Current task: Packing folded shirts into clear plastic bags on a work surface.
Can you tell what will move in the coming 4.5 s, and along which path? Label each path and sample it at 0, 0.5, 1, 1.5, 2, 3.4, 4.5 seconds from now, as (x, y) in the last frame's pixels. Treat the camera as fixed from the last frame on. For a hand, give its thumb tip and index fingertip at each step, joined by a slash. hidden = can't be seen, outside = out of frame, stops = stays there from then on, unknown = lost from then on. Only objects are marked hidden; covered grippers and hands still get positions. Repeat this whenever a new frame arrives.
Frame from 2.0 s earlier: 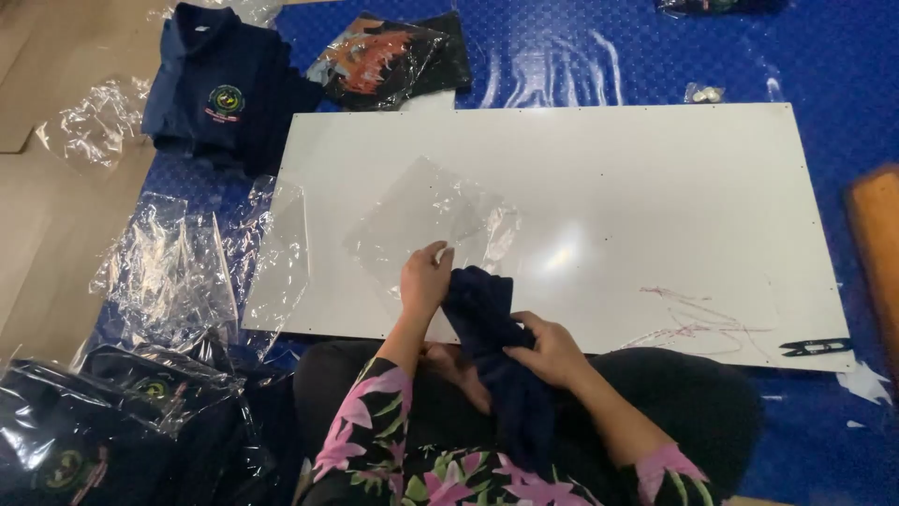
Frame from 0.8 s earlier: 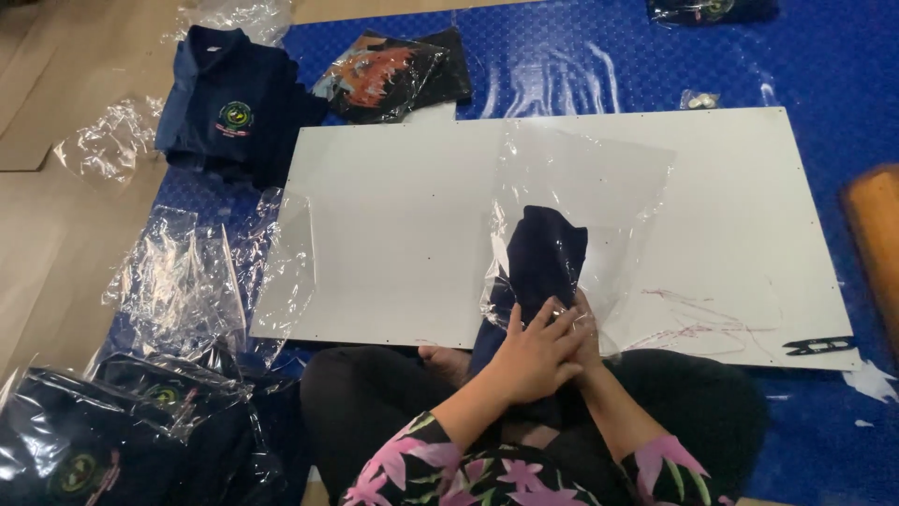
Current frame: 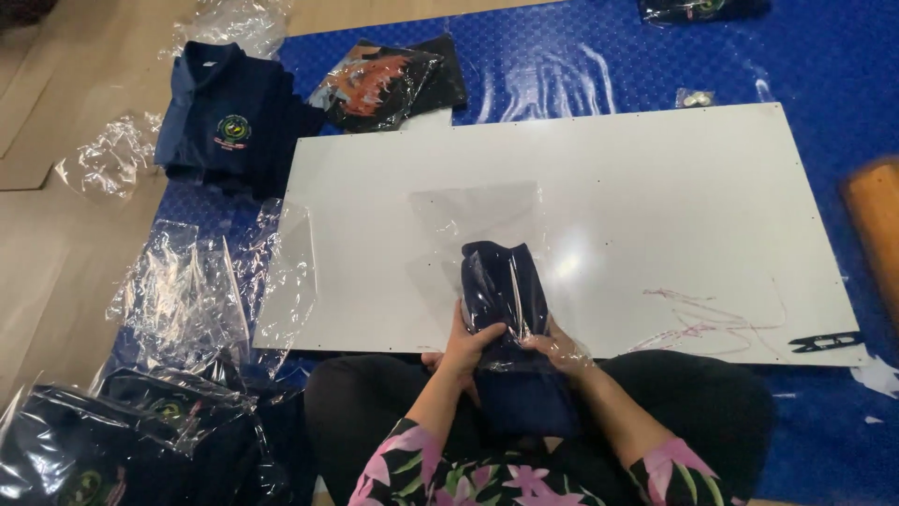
folded navy polo shirt: (511, 335) (495, 340) (459, 306) (462, 297) (441, 289) (476, 279) (469, 275)
clear plastic bag: (489, 274) (465, 281) (424, 280) (432, 286) (435, 287) (474, 279) (469, 275)
left hand: (506, 322)/(457, 295) (476, 330)/(484, 332) (448, 312)/(425, 312) (443, 312)/(469, 328) (454, 330)/(482, 325) (439, 313)/(441, 310) (400, 302)/(430, 294)
right hand: (518, 344)/(523, 319) (527, 328)/(512, 317) (495, 358)/(524, 323) (528, 353)/(520, 331) (509, 323)/(499, 313) (486, 326)/(480, 302) (479, 299)/(505, 265)

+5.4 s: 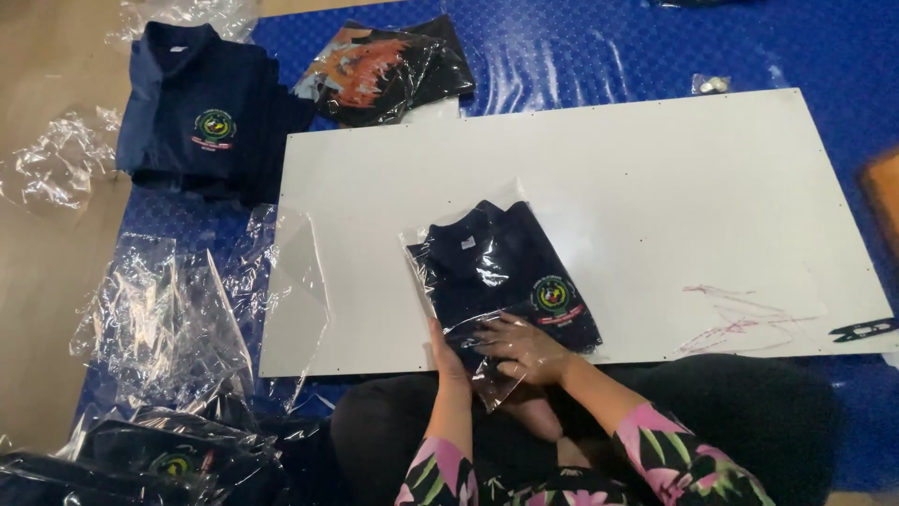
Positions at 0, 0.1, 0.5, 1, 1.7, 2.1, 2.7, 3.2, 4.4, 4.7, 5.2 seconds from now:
folded navy polo shirt: (501, 288) (502, 287) (508, 277) (503, 273) (540, 289) (532, 290) (530, 302) (528, 310) (545, 247) stops
clear plastic bag: (499, 288) (500, 287) (506, 277) (501, 276) (540, 291) (532, 292) (530, 305) (534, 313) (547, 254) stops
left hand: (434, 314)/(464, 307) (448, 314)/(476, 311) (475, 318)/(492, 321) (467, 316)/(483, 333) (460, 309)/(483, 304) (458, 314)/(476, 310) (474, 319)/(459, 314) (486, 331)/(449, 319) (465, 323)/(459, 314) (499, 338)/(482, 318) (502, 347)/(482, 318)
right hand: (495, 368)/(476, 347) (493, 343)/(477, 318) (455, 291)/(456, 278) (449, 298)/(426, 277) (491, 340)/(478, 309) (480, 343)/(465, 309) (556, 320)/(564, 279) (644, 308)/(649, 303) (535, 356)/(537, 338) (563, 351)/(563, 351) (539, 329)/(540, 309)

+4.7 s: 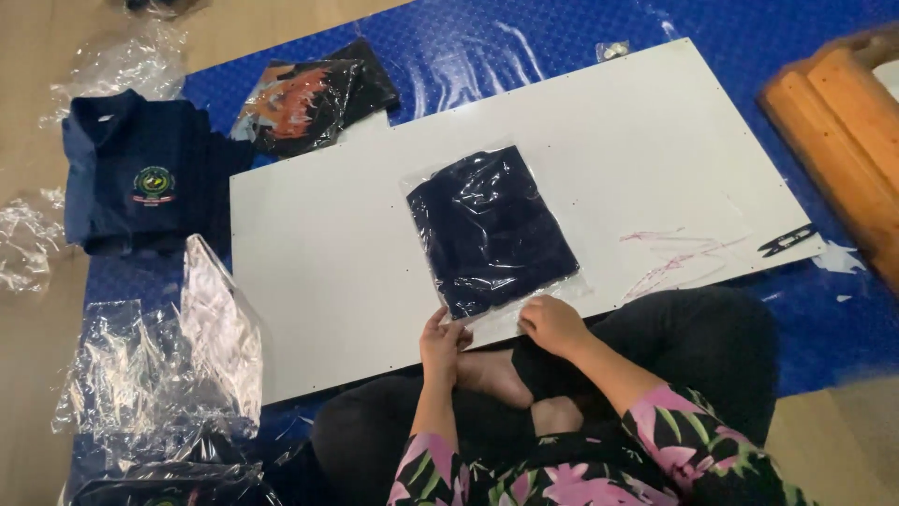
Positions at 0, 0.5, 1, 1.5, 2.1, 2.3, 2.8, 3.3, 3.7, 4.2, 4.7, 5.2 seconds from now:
folded navy polo shirt: (490, 232) (492, 232) (497, 237) (509, 264) (507, 276) (505, 270) (509, 275) (503, 272) (501, 275) (499, 280) (481, 250) (485, 262)
clear plastic bag: (493, 238) (495, 237) (498, 238) (509, 267) (509, 278) (506, 272) (509, 276) (504, 274) (503, 277) (499, 282) (482, 252) (491, 268)
left hand: (461, 325)/(444, 310) (466, 332)/(445, 310) (486, 325)/(465, 297) (539, 335)/(541, 331) (420, 289)/(412, 290) (430, 278)/(420, 271) (402, 285)/(398, 288) (428, 285)/(411, 279) (409, 280)/(410, 276) (409, 283)/(406, 281) (430, 281)/(399, 265) (454, 313)/(424, 306)
right hand: (524, 323)/(524, 324) (497, 308)/(493, 289) (507, 312)/(500, 298) (470, 281)/(460, 264) (451, 291)/(435, 268) (454, 294)/(439, 264) (446, 288)/(438, 273) (434, 286)/(415, 257) (455, 331)/(434, 304) (494, 280)/(511, 244) (476, 255)/(494, 219) (581, 272)/(583, 261)

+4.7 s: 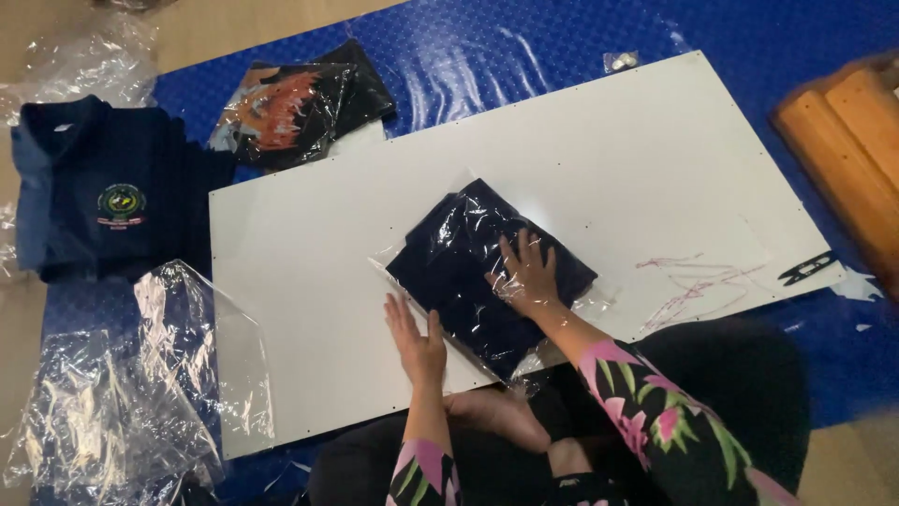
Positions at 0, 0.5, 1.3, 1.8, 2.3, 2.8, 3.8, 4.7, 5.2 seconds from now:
folded navy polo shirt: (490, 277) (495, 291) (561, 359) (503, 255) (492, 258) (491, 256) (490, 247) (489, 252) (489, 255)
clear plastic bag: (492, 280) (502, 298) (558, 351) (508, 267) (497, 270) (495, 267) (495, 258) stops
left hand: (436, 314)/(403, 296) (463, 348)/(429, 338) (420, 332)/(427, 329) (442, 355)/(439, 357) (517, 389)/(516, 374) (537, 382)/(501, 338) (462, 340)/(447, 333) (465, 368)/(460, 368) (449, 351)/(447, 357)
right hand: (485, 283)/(504, 243) (600, 303)/(600, 290) (648, 233)/(652, 225) (617, 284)/(612, 273) (545, 346)/(545, 350) (533, 370)/(525, 328) (586, 282)/(588, 271) (588, 315)/(578, 308) (576, 282)/(577, 295)

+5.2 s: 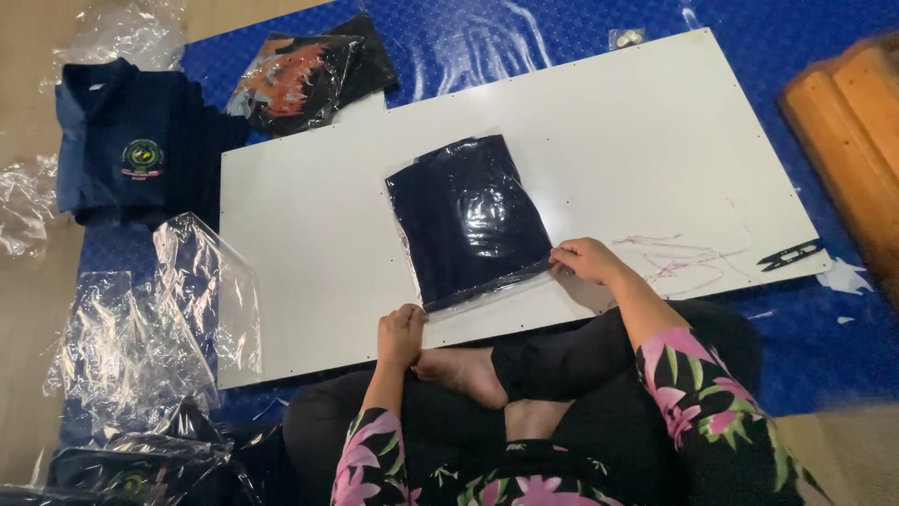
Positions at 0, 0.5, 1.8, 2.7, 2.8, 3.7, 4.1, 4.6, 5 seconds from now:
folded navy polo shirt: (468, 221) (468, 219) (470, 230) (465, 221) (454, 197) (449, 259) (454, 253) (458, 242) (474, 241)
clear plastic bag: (469, 226) (469, 223) (470, 228) (465, 221) (454, 197) (448, 257) (453, 251) (458, 241) (474, 240)
left hand: (423, 309)/(422, 315) (427, 313)/(426, 313) (503, 311)/(504, 288) (477, 311)/(463, 268) (472, 293)/(455, 265) (455, 307)/(451, 317) (473, 300)/(462, 305) (449, 299)/(440, 303) (412, 314)/(395, 317)
right hand: (548, 252)/(550, 265) (550, 251)/(554, 267) (554, 244)/(563, 260) (513, 238)/(512, 242) (462, 268)/(458, 248) (494, 296)/(508, 284) (501, 295)/(513, 291) (529, 271)/(541, 259) (558, 262)/(563, 251)

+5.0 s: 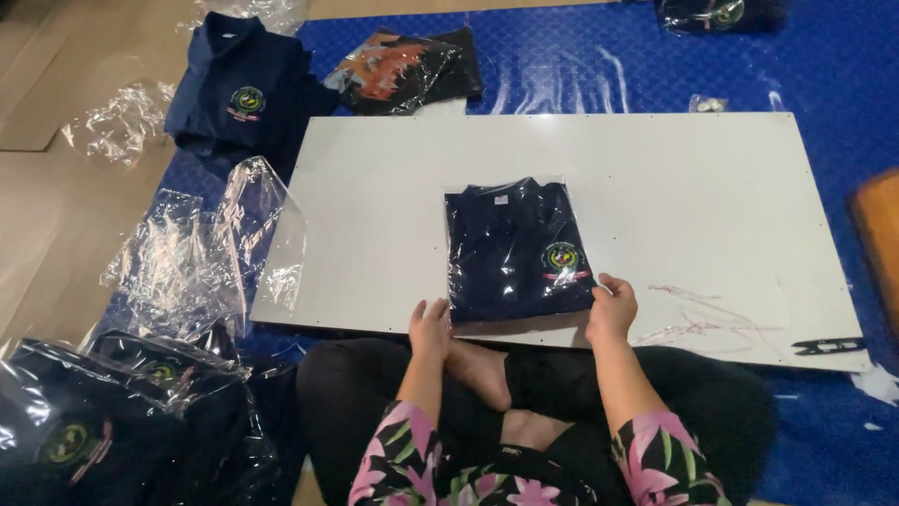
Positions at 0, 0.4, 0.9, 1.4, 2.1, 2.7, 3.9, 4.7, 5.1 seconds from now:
left hand: (439, 303)/(422, 303) (458, 316)/(437, 301) (457, 321)/(443, 300) (464, 310)/(443, 299) (523, 297)/(499, 266) (517, 266)/(496, 229) (460, 275)/(436, 250) (468, 323)/(450, 321) (463, 316)/(450, 308)
right hand: (592, 289)/(600, 280) (593, 294)/(617, 302) (581, 283)/(591, 289) (588, 302)/(585, 293) (528, 301)/(545, 269) (517, 250)/(537, 213) (552, 268)/(569, 231) (576, 305)/(591, 312) (573, 321)/(584, 314)

